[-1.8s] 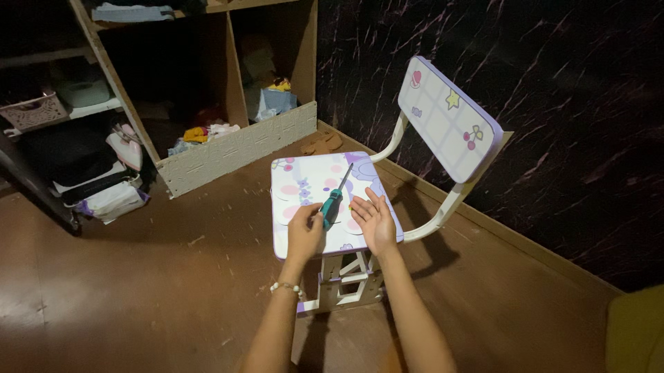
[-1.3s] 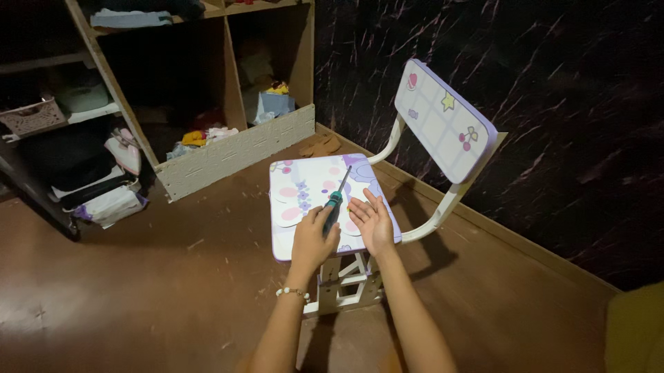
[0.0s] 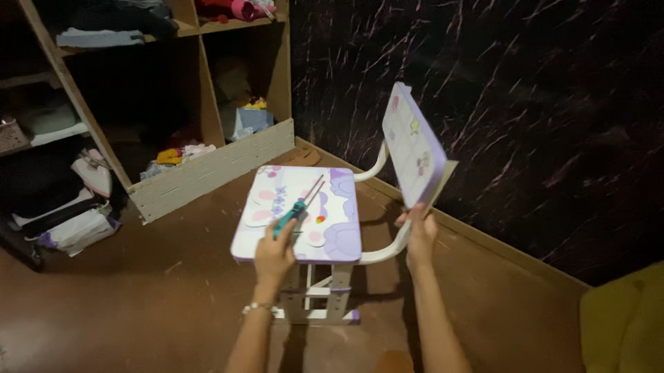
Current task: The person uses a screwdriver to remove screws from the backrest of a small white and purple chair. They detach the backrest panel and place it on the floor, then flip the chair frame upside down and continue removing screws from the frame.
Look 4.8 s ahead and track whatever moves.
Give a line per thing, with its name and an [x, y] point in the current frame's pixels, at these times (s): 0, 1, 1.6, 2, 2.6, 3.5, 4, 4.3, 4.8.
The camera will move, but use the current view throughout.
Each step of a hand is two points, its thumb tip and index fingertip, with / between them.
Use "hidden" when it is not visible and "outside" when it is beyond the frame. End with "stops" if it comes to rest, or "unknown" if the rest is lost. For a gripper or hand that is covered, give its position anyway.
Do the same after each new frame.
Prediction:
teal and black screwdriver: [298, 208] [245, 267] [294, 292] [348, 277] [372, 258] [372, 251] [378, 246] [374, 250] [372, 247]
small white and purple chair: [334, 216] [302, 212] [302, 217] stops
left hand: [289, 240]/[293, 221] [249, 317]/[236, 304] [301, 353]/[287, 335] [272, 299]/[273, 285] [304, 209]/[309, 201] [300, 196]/[280, 161] [302, 196]/[284, 161] [314, 209]/[308, 177] [311, 201]/[318, 188]
right hand: [422, 207]/[410, 212] [290, 222]/[301, 226] [297, 335]/[309, 285] [360, 309]/[360, 275] [389, 291]/[385, 256] [400, 283]/[386, 249] [396, 288]/[389, 242] [404, 292]/[379, 262] [403, 287]/[406, 260]

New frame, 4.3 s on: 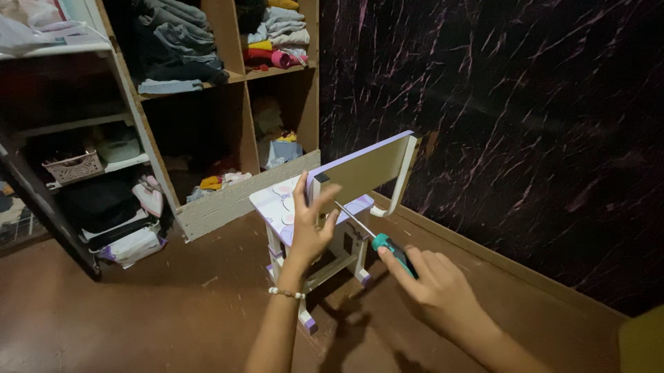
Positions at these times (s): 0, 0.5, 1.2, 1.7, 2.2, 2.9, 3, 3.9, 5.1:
left hand: [333, 212]/[329, 184] [331, 206]/[337, 194] [324, 215]/[322, 211] [334, 205]/[343, 202] [339, 208]/[352, 206] [340, 209]/[352, 206] [338, 209]/[350, 205] [335, 208]/[345, 206] [333, 207]/[344, 206]
right hand: [406, 277]/[383, 246] [406, 274]/[409, 254] [405, 268]/[418, 245] [393, 292]/[416, 251] [393, 301]/[414, 257] [397, 285]/[409, 249] [405, 295]/[390, 270] [394, 287]/[410, 253] [395, 293]/[404, 259]

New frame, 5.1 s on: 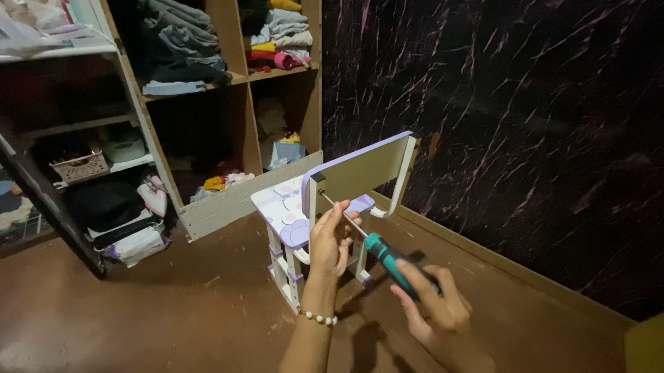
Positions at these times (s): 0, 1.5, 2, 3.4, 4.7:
teal and black screwdriver: [375, 243] [383, 241] [379, 246] [374, 248] [394, 250]
small metal screw: [322, 193] [320, 188] [323, 194] [325, 194] [329, 214]
left hand: [335, 208]/[346, 207] [337, 206]/[344, 201] [330, 204]/[339, 204] [315, 196]/[327, 194] [322, 216]/[323, 217]
right hand: [397, 294]/[405, 261] [397, 283]/[417, 240] [390, 288]/[410, 251] [392, 296]/[405, 263] [424, 293]/[429, 268]

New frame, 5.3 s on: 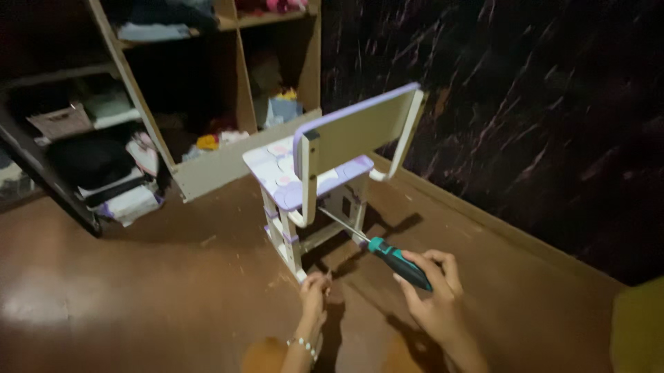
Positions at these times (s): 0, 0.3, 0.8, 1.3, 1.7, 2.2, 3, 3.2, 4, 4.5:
teal and black screwdriver: [378, 246] [362, 283] [358, 310] [377, 326] [375, 321] [368, 272] [359, 245] [358, 244] [355, 241] [354, 237]
small metal screw: [329, 275] [331, 289] [338, 334] [349, 340] hidden hidden hidden hidden hidden hidden
left hand: [325, 278]/[324, 275] [327, 292]/[328, 290] [336, 333]/[334, 332] [351, 339]/[346, 338] [351, 330]/[345, 330] [350, 237]/[349, 225] [315, 196]/[328, 188] [316, 196]/[328, 189] [297, 182]/[293, 169] [303, 193]/[297, 190]
right hand: [400, 276]/[410, 254] [380, 300]/[385, 286] [362, 325]/[354, 324] [361, 342]/[364, 333] [364, 338]/[367, 325] [372, 304]/[378, 276] [370, 277]/[374, 248] [369, 279]/[375, 248] [379, 268]/[365, 245] [370, 271]/[382, 238]

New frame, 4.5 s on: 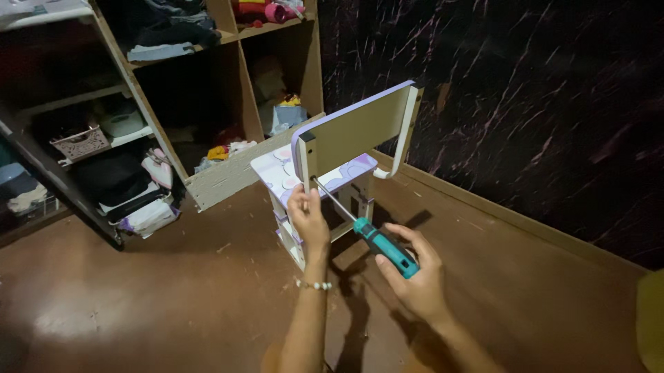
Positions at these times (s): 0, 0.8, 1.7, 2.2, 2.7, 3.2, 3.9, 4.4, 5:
left hand: [313, 189]/[307, 187] [325, 193]/[337, 192] [323, 194]/[336, 191] [322, 194]/[336, 190] [321, 194]/[334, 192] [320, 197]/[334, 195] [318, 198]/[315, 189] [315, 189]/[299, 172] [313, 185]/[296, 169]
right hand: [380, 258]/[390, 225] [385, 293]/[370, 266] [376, 282]/[383, 252] [374, 277]/[392, 247] [371, 280]/[385, 247] [367, 283]/[376, 250] [376, 280]/[381, 250] [375, 269]/[395, 230] [372, 269]/[390, 238]

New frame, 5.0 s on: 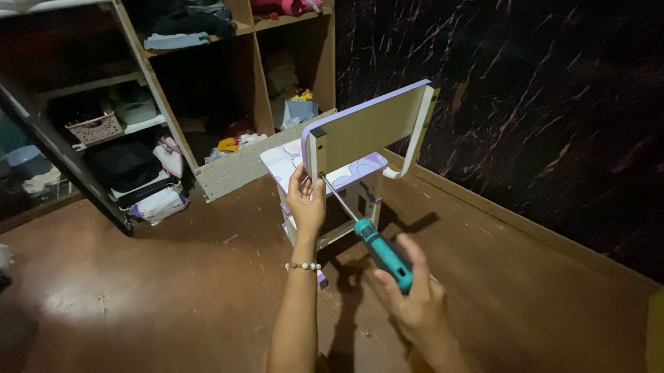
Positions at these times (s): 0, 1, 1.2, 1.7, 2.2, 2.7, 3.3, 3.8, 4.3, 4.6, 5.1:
left hand: [321, 181]/[305, 164] [328, 184]/[335, 191] [327, 184]/[335, 189] [323, 184]/[334, 188] [327, 184]/[336, 188] [324, 187]/[334, 188] [327, 187]/[334, 186] [324, 188]/[332, 186] [320, 189]/[332, 185] [319, 188]/[329, 187] [315, 185]/[325, 187]
right hand: [379, 267]/[398, 236] [376, 283]/[387, 261] [391, 276]/[402, 252] [379, 283]/[406, 246] [387, 269]/[406, 236] [375, 277]/[389, 252] [384, 272]/[407, 237] [380, 273]/[415, 237] [360, 285]/[401, 246] [388, 283]/[378, 258] [382, 276]/[380, 255]

